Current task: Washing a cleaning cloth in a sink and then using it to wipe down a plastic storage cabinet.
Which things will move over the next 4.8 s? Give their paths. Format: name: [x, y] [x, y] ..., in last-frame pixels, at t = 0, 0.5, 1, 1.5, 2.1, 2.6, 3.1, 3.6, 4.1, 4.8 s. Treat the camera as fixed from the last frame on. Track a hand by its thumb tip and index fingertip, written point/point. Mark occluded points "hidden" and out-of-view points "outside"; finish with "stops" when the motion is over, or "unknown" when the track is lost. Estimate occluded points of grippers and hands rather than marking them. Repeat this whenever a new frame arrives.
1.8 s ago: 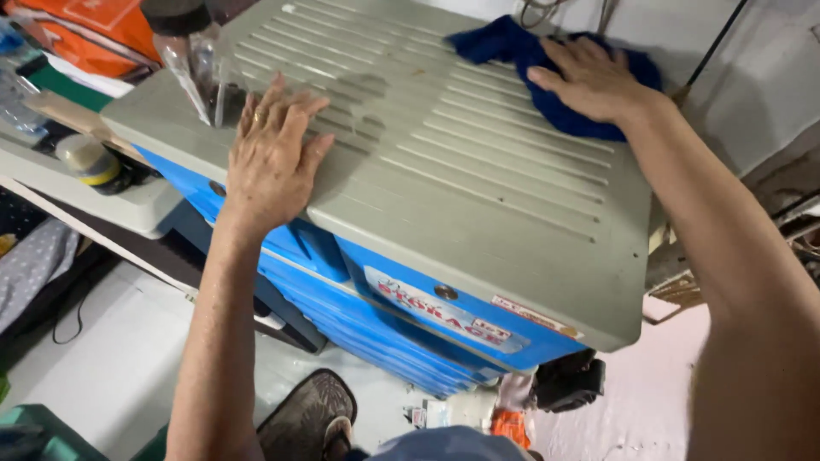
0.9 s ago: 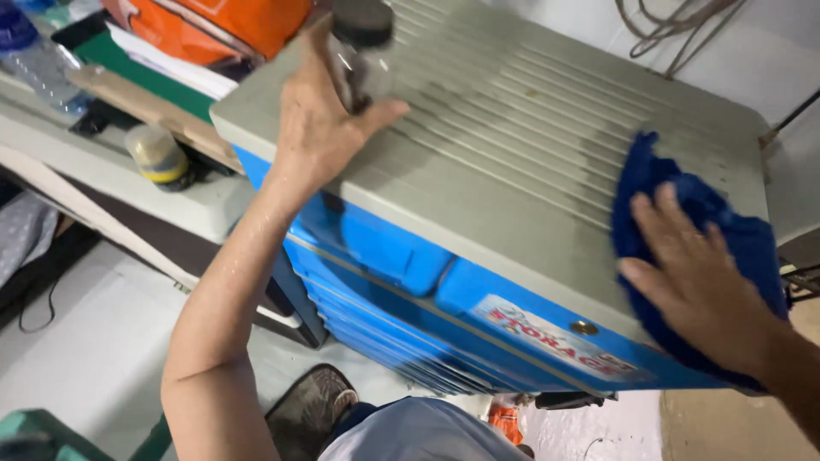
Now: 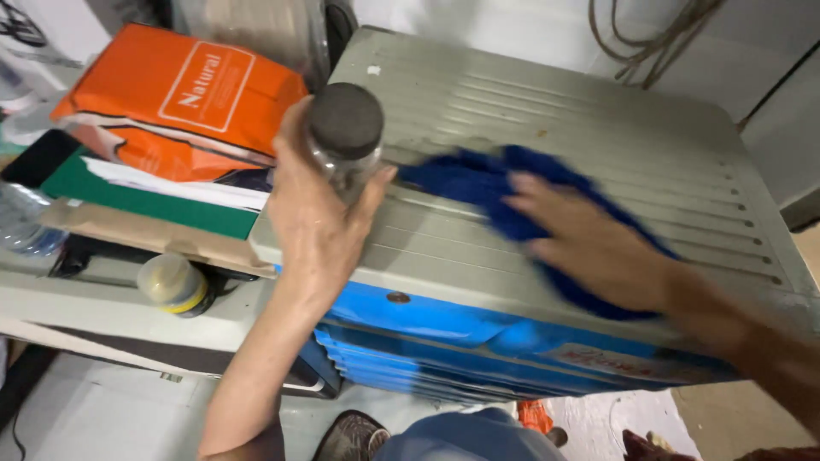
dark blue cleaning cloth: [545, 211] [554, 147] [466, 131] [684, 187] [570, 105] [761, 243] [623, 190] [623, 190] [561, 260] [352, 91]
clear jar with black lid: [346, 143] [323, 151] [324, 146] [339, 142] [338, 143] [341, 134] [350, 120] [632, 122] [643, 111] [642, 119]
left hand: [391, 172]/[299, 101] [385, 179]/[290, 115] [379, 177]/[287, 114] [392, 179]/[305, 108] [390, 184]/[298, 115] [393, 180]/[309, 113] [412, 170]/[325, 93] [618, 192]/[586, 72] [523, 271]/[518, 230] [370, 117]/[350, 78]
right hand: [544, 252]/[524, 200] [486, 149]/[502, 109] [448, 148]/[442, 108] [595, 181]/[612, 145] [522, 108]/[536, 76] [757, 209]/[795, 212] [602, 76]/[602, 21] [633, 128]/[659, 98] [631, 118]/[638, 122] [630, 126]/[642, 119]

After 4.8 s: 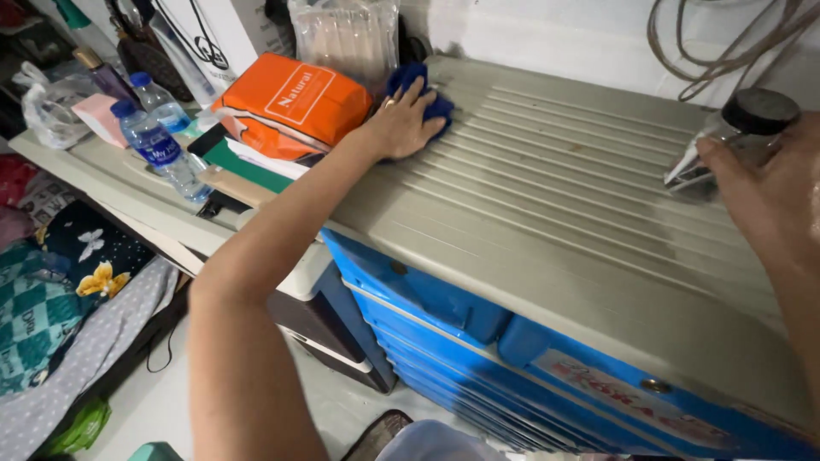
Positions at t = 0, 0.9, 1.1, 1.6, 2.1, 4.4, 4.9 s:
dark blue cleaning cloth: [416, 102] [436, 104] [481, 73] [635, 94] [461, 57] [388, 167] [434, 128]
clear jar with black lid: [733, 143] [780, 143] [778, 140] [779, 142] [765, 129] hidden hidden
left hand: [441, 129]/[432, 97] [460, 112]/[444, 83] [513, 84]/[488, 58] [621, 137]/[627, 102] [476, 71]/[459, 52] [417, 209]/[411, 172] [458, 127]/[446, 101]
right hand: [713, 150]/[733, 143] [755, 148]/[819, 124] [752, 144]/outside [754, 154]/outside [740, 143]/outside unknown

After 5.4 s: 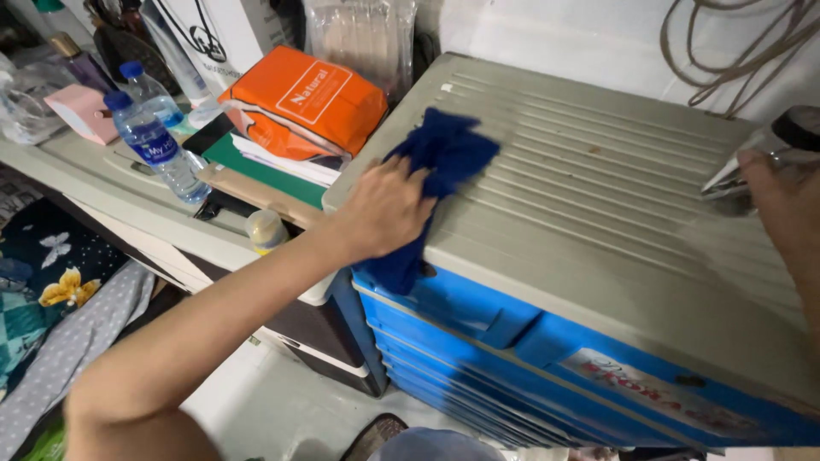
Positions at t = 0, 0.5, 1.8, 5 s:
dark blue cleaning cloth: [433, 173] [432, 133] [518, 101] [526, 259]
clear jar with black lid: [766, 160] [769, 164] [789, 167] hidden
left hand: [432, 200]/[423, 172] [449, 125]/[430, 96] [506, 111]/[502, 97] [539, 258]/[523, 237]
right hand: [755, 172]/[760, 173] [742, 163]/[788, 156] [768, 162]/outside unknown

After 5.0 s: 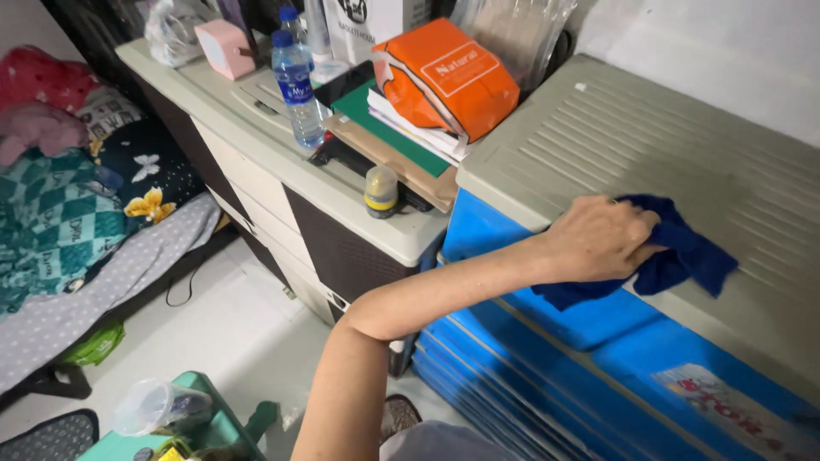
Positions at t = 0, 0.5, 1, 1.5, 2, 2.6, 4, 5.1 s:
dark blue cleaning cloth: [647, 250] [712, 186] [686, 233] [765, 289] [530, 139] [575, 63] [543, 126] [682, 195]
left hand: [664, 250]/[646, 230] [780, 117]/[784, 88] [598, 169]/[583, 101] [511, 145]/[492, 97] [550, 186]/[512, 100] [539, 169]/[523, 149] [541, 168]/[523, 97] [604, 210]/[614, 179]

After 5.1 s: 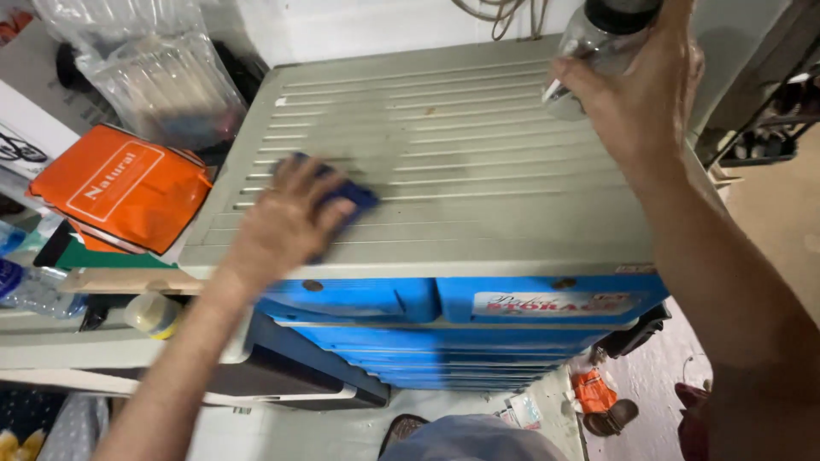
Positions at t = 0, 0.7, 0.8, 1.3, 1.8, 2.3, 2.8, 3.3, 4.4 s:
dark blue cleaning cloth: [327, 195] [537, 124] [528, 123] [330, 83] [555, 38] [594, 110] [355, 200] [458, 188] [306, 120]
clear jar with black lid: [597, 49] [661, 2] outside outside outside outside [640, 45] [549, 70] outside
left hand: [342, 212]/[335, 179] [572, 139]/[551, 99] [546, 143]/[541, 103] [366, 73]/[329, 65] [630, 93]/[618, 50] [677, 165]/[684, 120] [383, 205]/[361, 177] [507, 208]/[474, 178] [335, 105]/[304, 86]
right hand: [557, 72]/outside [617, 57]/outside [625, 54]/outside [697, 26]/outside [635, 20]/outside outside [580, 75]/[633, 0] [519, 92]/outside [629, 37]/outside

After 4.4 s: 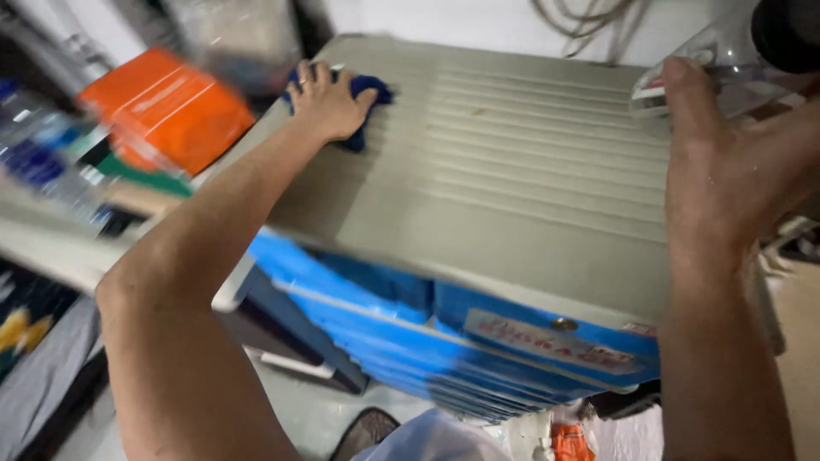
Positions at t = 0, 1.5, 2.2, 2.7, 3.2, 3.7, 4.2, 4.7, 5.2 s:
dark blue cleaning cloth: [346, 105] [475, 169] [537, 105] [491, 114] [481, 117] [471, 122] [389, 124] [429, 112] [427, 140]
clear jar with black lid: [724, 67] [628, 78] [551, 142] [511, 153] [504, 155] [491, 164] [465, 155] [490, 129] [494, 134]
left hand: [376, 97]/[353, 71] [486, 184]/[479, 148] [529, 96]/[500, 64] [434, 86]/[462, 64] [462, 98]/[441, 75] [461, 105]/[432, 76] [359, 75]/[405, 77] [407, 78]/[443, 79] [431, 97]/[444, 97]
right hand: [684, 103]/[730, 69] [588, 120]/[659, 38] [530, 172]/[547, 116] [507, 178]/[517, 119] [478, 178]/[500, 145] [478, 181]/[488, 142] [452, 185]/[476, 118] [465, 178]/[504, 91] [478, 169]/[522, 98]

